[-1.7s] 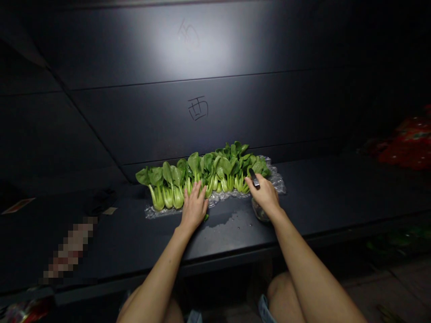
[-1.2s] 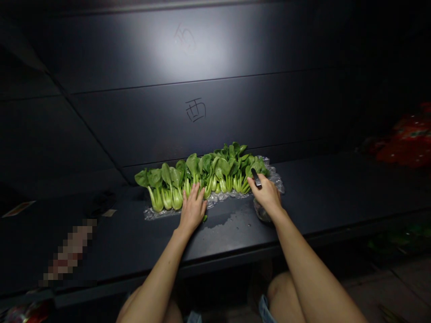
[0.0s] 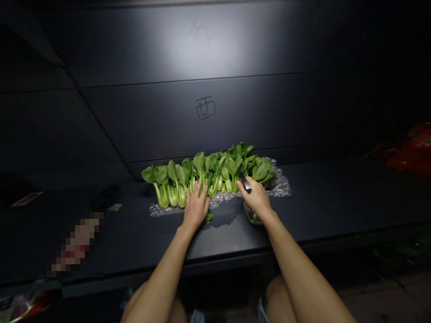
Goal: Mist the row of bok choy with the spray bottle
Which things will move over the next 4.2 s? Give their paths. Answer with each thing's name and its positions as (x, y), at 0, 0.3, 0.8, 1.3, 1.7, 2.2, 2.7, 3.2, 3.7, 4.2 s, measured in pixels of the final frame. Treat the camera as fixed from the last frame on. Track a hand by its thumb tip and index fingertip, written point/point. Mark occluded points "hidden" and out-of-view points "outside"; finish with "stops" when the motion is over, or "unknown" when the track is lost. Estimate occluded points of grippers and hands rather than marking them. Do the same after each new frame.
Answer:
clear spray bottle with black nozzle: (251, 202) (244, 202) (237, 202) (232, 204) (231, 205) (236, 208) (238, 209) (228, 208) (222, 208) (217, 207)
right hand: (239, 182)/(241, 184) (232, 183)/(234, 185) (224, 183)/(227, 183) (217, 187)/(220, 188) (216, 188)/(219, 189) (219, 191)/(223, 193) (222, 191)/(226, 193) (212, 192)/(216, 192) (206, 193)/(210, 193) (201, 193)/(205, 191)

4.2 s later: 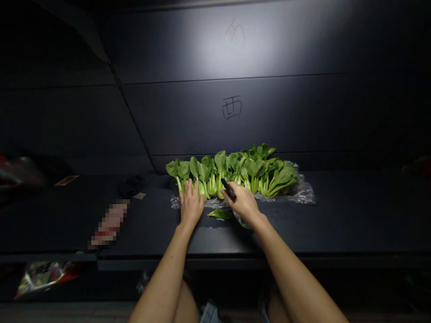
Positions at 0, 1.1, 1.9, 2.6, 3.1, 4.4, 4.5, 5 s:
clear spray bottle with black nozzle: (238, 205) (221, 199) (222, 201) (220, 205) (219, 205) (213, 207) (213, 207) (218, 207)
left hand: (202, 194)/(197, 182) (192, 192)/(180, 181) (184, 194)/(181, 185) (183, 193)/(181, 184) (178, 191)/(173, 183) (182, 194)/(188, 184) (182, 195)/(188, 185) (183, 192)/(183, 182)
right hand: (223, 190)/(226, 189) (207, 185)/(210, 185) (208, 187)/(211, 187) (203, 193)/(207, 192) (201, 193)/(206, 192) (195, 196)/(198, 194) (195, 196)/(198, 194) (200, 195)/(203, 193)

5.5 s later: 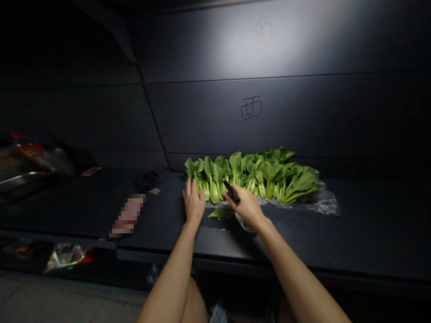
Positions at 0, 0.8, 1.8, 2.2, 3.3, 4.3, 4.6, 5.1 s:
clear spray bottle with black nozzle: (241, 210) (255, 209) (262, 207) (267, 209) (274, 208) (275, 205) (276, 205) (283, 208)
left hand: (201, 189)/(196, 179) (211, 190)/(207, 179) (215, 191)/(213, 180) unknown
right hand: (224, 193)/(228, 192) (240, 189)/(242, 190) (247, 187)/(249, 187) (252, 190)/(254, 192) (261, 186)/(262, 189) (264, 183)/(263, 184) (265, 183)/(265, 185) (272, 186)/(272, 189)

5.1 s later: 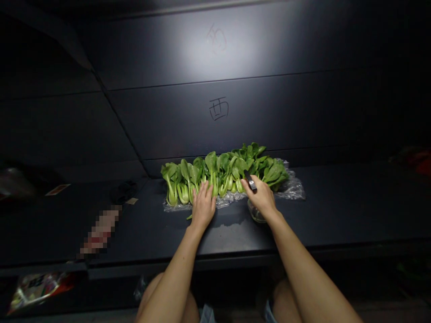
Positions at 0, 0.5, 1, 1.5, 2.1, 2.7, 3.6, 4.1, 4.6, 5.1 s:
clear spray bottle with black nozzle: (255, 200) (261, 202) (264, 203) (269, 203) (273, 204) (276, 204) (282, 203) (278, 201) (272, 200) (268, 199)
right hand: (243, 181)/(246, 183) (248, 183)/(251, 185) (251, 182)/(253, 185) (255, 182)/(258, 185) (259, 183)/(263, 184) (263, 182)/(267, 183) (273, 180)/(277, 182) (270, 178)/(272, 181) (263, 177)/(264, 179) (260, 177)/(262, 179)

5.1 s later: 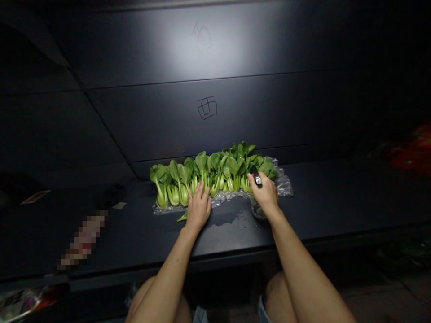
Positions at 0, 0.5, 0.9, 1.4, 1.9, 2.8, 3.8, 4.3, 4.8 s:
clear spray bottle with black nozzle: (258, 197) (252, 198) (245, 199) (241, 199) (237, 199) (234, 202) (237, 203) (228, 203) (224, 201)
left hand: (208, 198)/(210, 188) (208, 198)/(210, 188) (207, 198)/(209, 187) (206, 197)/(207, 187) (204, 198)/(206, 188) (201, 199)/(202, 188) (201, 199)/(202, 188) (199, 199)/(200, 189) (198, 199)/(198, 187)
right hand: (250, 175)/(252, 178) (243, 177)/(245, 179) (233, 180)/(237, 182) (230, 180)/(233, 182) (226, 180)/(229, 182) (220, 184)/(223, 186) (222, 185)/(226, 186) (214, 186)/(218, 187) (210, 186)/(214, 184)

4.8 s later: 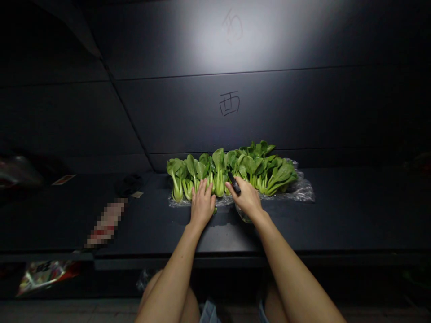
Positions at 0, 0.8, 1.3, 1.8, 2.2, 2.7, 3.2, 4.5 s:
clear spray bottle with black nozzle: (241, 200) (237, 199) (231, 199) (223, 196) (223, 198) (223, 199) (219, 201) (215, 205)
left hand: (213, 195)/(213, 183) (211, 194)/(211, 183) (208, 191)/(207, 180) (201, 189)/(199, 178) (196, 189)/(194, 178) (189, 189)/(178, 178) (188, 190)/(182, 178) (182, 191)/(179, 179)
right hand: (227, 183)/(231, 182) (224, 181)/(227, 183) (216, 183)/(220, 181) (207, 183)/(212, 182) (208, 183)/(213, 183) (208, 185)/(212, 185) (204, 189)/(207, 187) (198, 195)/(201, 191)

